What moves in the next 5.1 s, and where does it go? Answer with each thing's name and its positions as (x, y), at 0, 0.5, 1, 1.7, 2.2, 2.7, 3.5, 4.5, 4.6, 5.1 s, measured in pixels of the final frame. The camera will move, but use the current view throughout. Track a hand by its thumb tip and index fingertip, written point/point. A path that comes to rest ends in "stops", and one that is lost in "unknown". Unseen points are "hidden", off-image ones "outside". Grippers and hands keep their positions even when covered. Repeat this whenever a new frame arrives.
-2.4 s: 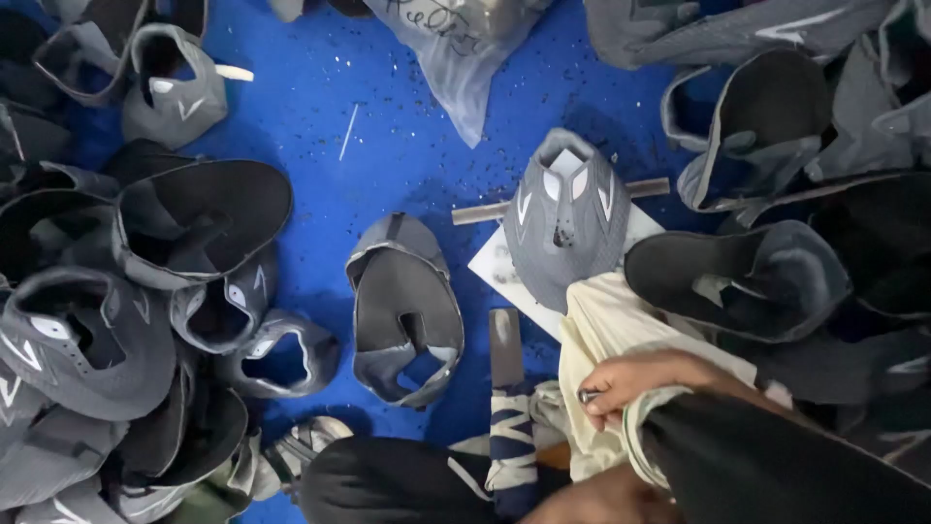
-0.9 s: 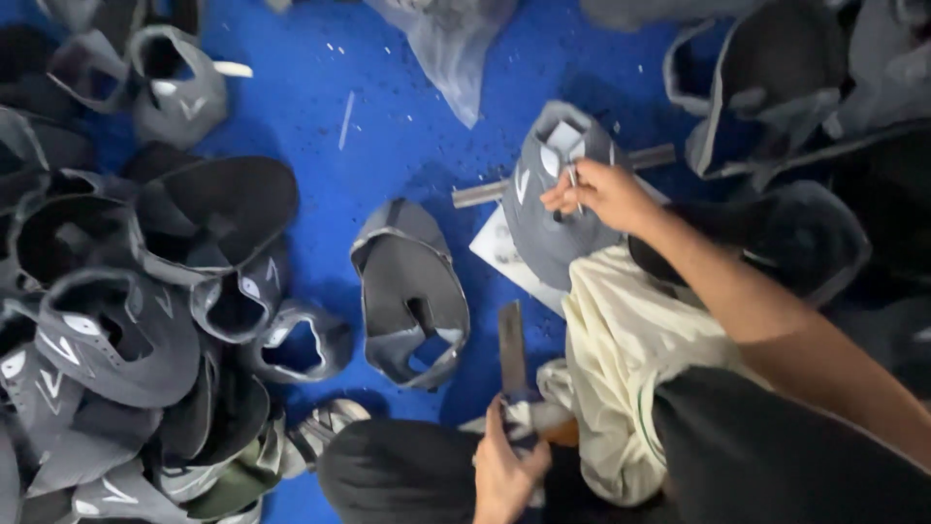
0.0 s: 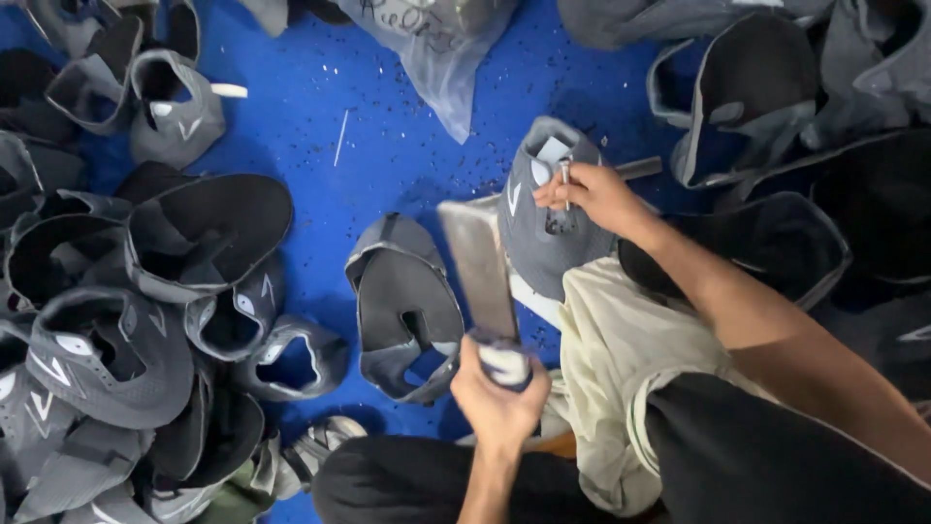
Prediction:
flat metal bar with cloth-wrapped handle: (490, 313) (525, 292) (542, 278) (526, 273) (531, 262) (405, 363) (402, 459) (416, 321) (369, 463) (251, 342)
small metal hole punch: (566, 185) (568, 195) (574, 176) (582, 147) (569, 150) (533, 199) (535, 194) (541, 163) (540, 168) (541, 146)
left hand: (538, 361)/(506, 348) (558, 340)/(525, 323) (558, 329)/(524, 303) (557, 340)/(522, 315) (554, 322)/(525, 298) (508, 401)/(464, 389) (509, 376)/(468, 368) (516, 342)/(481, 331) (518, 337)/(480, 327) (513, 350)/(460, 339)
right hand: (556, 187)/(548, 193) (570, 198)/(552, 192) (564, 203)/(553, 192) (570, 144)/(568, 155) (566, 159)/(552, 149) (526, 205)/(519, 207) (530, 200)/(525, 202) (532, 158)/(528, 165) (529, 172)/(528, 174) (531, 142)/(526, 151)

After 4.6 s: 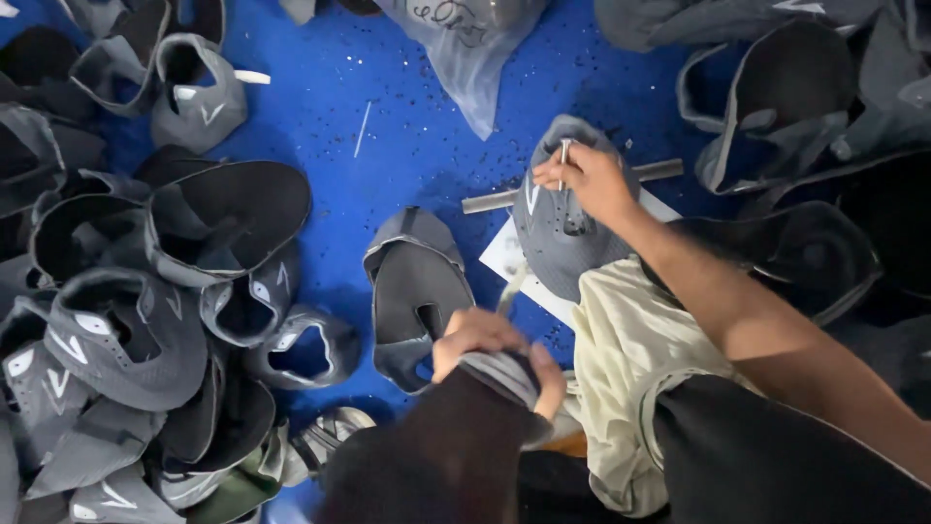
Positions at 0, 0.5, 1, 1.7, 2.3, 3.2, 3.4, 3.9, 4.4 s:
flat metal bar with cloth-wrapped handle: hidden hidden (522, 381) (520, 408) stops
small metal hole punch: (563, 164) (566, 143) (613, 133) (636, 152) (629, 201) (660, 223) (637, 78) hidden hidden
gray shoe upper: (419, 298) (419, 298) (419, 298) (419, 298) (418, 300) (568, 248) (565, 94) (573, 213) (573, 206)
left hand: (546, 329)/(508, 319) (544, 341)/(491, 328) (538, 419)/(489, 389) (547, 186)/(492, 164) (464, 355)/(436, 349) (536, 226)/(501, 194) (511, 134)/(511, 99) (544, 298)/(571, 264) (558, 322)/(566, 277)
right hand: (552, 168)/(550, 171) (555, 139)/(550, 147) (608, 124)/(595, 133) (625, 164)/(618, 144) (625, 167)/(609, 175) (618, 244)/(608, 220) (601, 102)/(591, 59) (643, 278)/(606, 240) (620, 282)/(602, 237)

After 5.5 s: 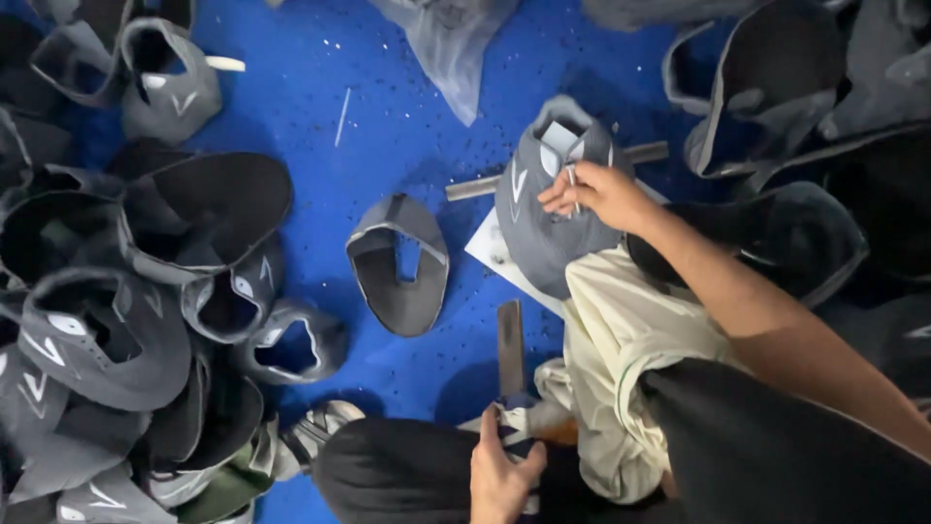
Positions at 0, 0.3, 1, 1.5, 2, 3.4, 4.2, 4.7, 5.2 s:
flat metal bar with cloth-wrapped handle: (514, 400) (475, 355) (458, 301) (511, 255) (540, 256) (475, 294) (384, 366) (461, 299) (455, 277)
small metal hole punch: (573, 189) (570, 200) (576, 173) (584, 144) (588, 144) (537, 181) (547, 174) (545, 164) (552, 139)
left hand: (541, 444)/(498, 403) (546, 399)/(472, 338) (545, 354)/(498, 343) (554, 324)/(520, 312) (564, 314)/(531, 300) (529, 337)/(503, 323) (522, 355)/(471, 341) (530, 338)/(488, 328) (523, 320)/(489, 315)
right hand: (565, 194)/(559, 197) (568, 208)/(561, 209) (569, 179)/(561, 186) (582, 137)/(575, 149) (576, 149)/(570, 159) (533, 183)/(527, 183) (539, 175)/(532, 182) (539, 157)/(535, 165) (546, 133)/(538, 141)

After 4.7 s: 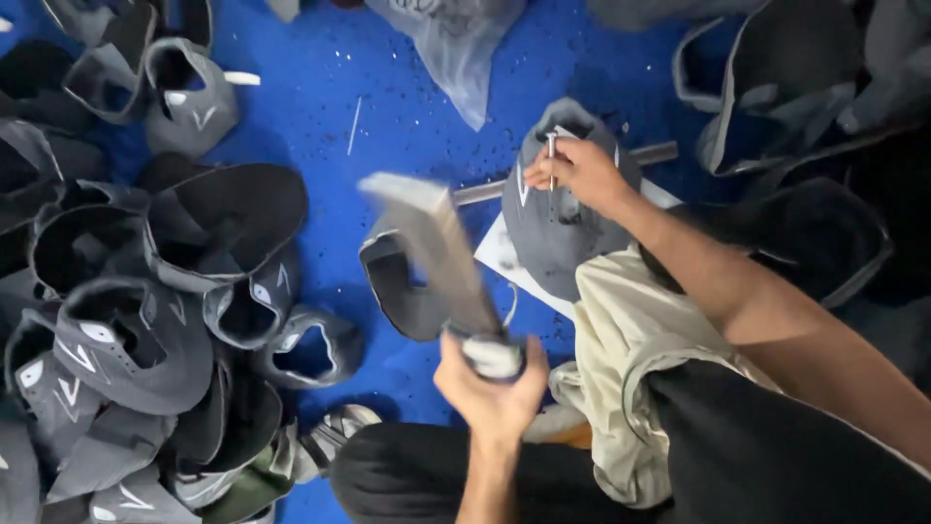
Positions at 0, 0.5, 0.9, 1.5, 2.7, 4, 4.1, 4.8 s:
flat metal bar with cloth-wrapped handle: (458, 298) (454, 277) (510, 264) (491, 316) hidden (481, 403) (481, 403) (471, 467)
small metal hole punch: (551, 160) (558, 134) (556, 140) (609, 100) (640, 161) (597, 192) (602, 169) (575, 198)
gray shoe upper: (403, 279) (403, 279) (403, 279) (403, 279) (508, 198) (567, 193) stops
left hand: (534, 336)/(491, 327) (527, 318)/(493, 313) (542, 306)/(513, 293) (527, 367)/(502, 346) (547, 288)/(556, 263) (552, 327)/(564, 285) (546, 381)/(521, 324) (553, 397)/(485, 365)
right hand: (545, 153)/(542, 161) (552, 128)/(544, 137) (544, 144)/(539, 147) (594, 97)/(585, 106) (643, 174)/(606, 161) (603, 205)/(598, 196) (591, 183)/(582, 179) (571, 208)/(560, 205)

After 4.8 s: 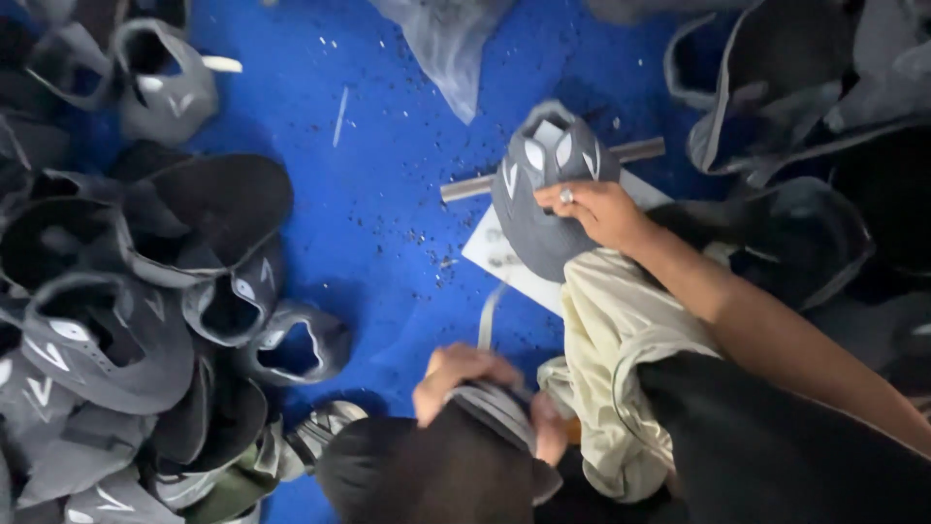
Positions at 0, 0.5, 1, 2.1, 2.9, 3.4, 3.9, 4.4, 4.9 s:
flat metal bar with cloth-wrapped handle: (465, 466) (490, 295) (535, 253) (537, 235) (492, 271) (374, 474) (447, 287) (494, 275) (505, 258)
small metal hole punch: (566, 196) (566, 166) (569, 178) hidden (605, 100) (528, 179) (531, 165) (538, 174) (530, 170)
left hand: (546, 394)/(478, 362) (537, 339)/(508, 334) (558, 306)/(530, 294) (552, 280)/(521, 262) (527, 311)/(504, 300) (484, 413)/(422, 397) (514, 334)/(475, 325) (528, 313)/(502, 306) (541, 297)/(509, 292)
right hand: (561, 206)/(550, 203) (565, 160)/(558, 166) (568, 184)/(555, 180) (558, 172)/(543, 167) (594, 86)/(587, 98) (522, 187)/(517, 189) (524, 162)/(518, 170) (532, 174)/(523, 184) (533, 179)/(530, 173)

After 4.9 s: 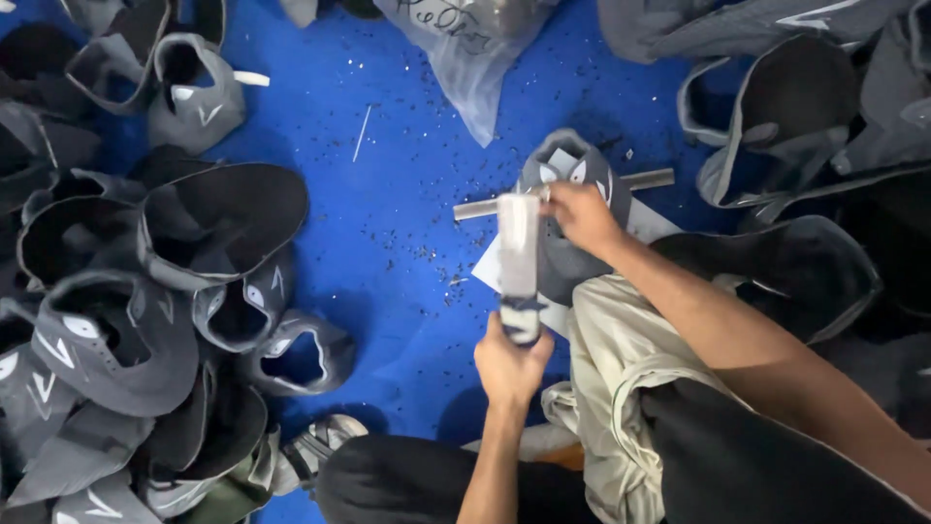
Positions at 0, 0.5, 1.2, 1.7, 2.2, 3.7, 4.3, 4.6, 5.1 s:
flat metal bar with cloth-wrapped handle: (518, 279) (529, 254) (506, 271) (514, 400) (514, 400) (514, 400) (518, 418) (523, 349) (530, 311)
small metal hole punch: (544, 195) (549, 183) (557, 163) (628, 153) outside hidden (578, 208) (575, 219) (594, 185)
gray shoe upper: (637, 26) (637, 26) (637, 26) (637, 26) outside (571, 212) stops
left hand: (551, 320)/(519, 313) (543, 308)/(522, 295) (537, 322)/(508, 305) (536, 223)/(504, 229) (380, 299)/(379, 277) (566, 324)/(567, 287) (537, 456)/(499, 429) (563, 420)/(518, 390) (553, 361)/(526, 354)
right hand: (546, 204)/(543, 198) (552, 197)/(536, 181) (547, 169)/(538, 167) (627, 154)/(623, 146) (639, 21)/(660, 7) (621, 273)/(607, 237) (570, 210)/(565, 213) (573, 226)/(569, 229) (585, 184)/(577, 193)

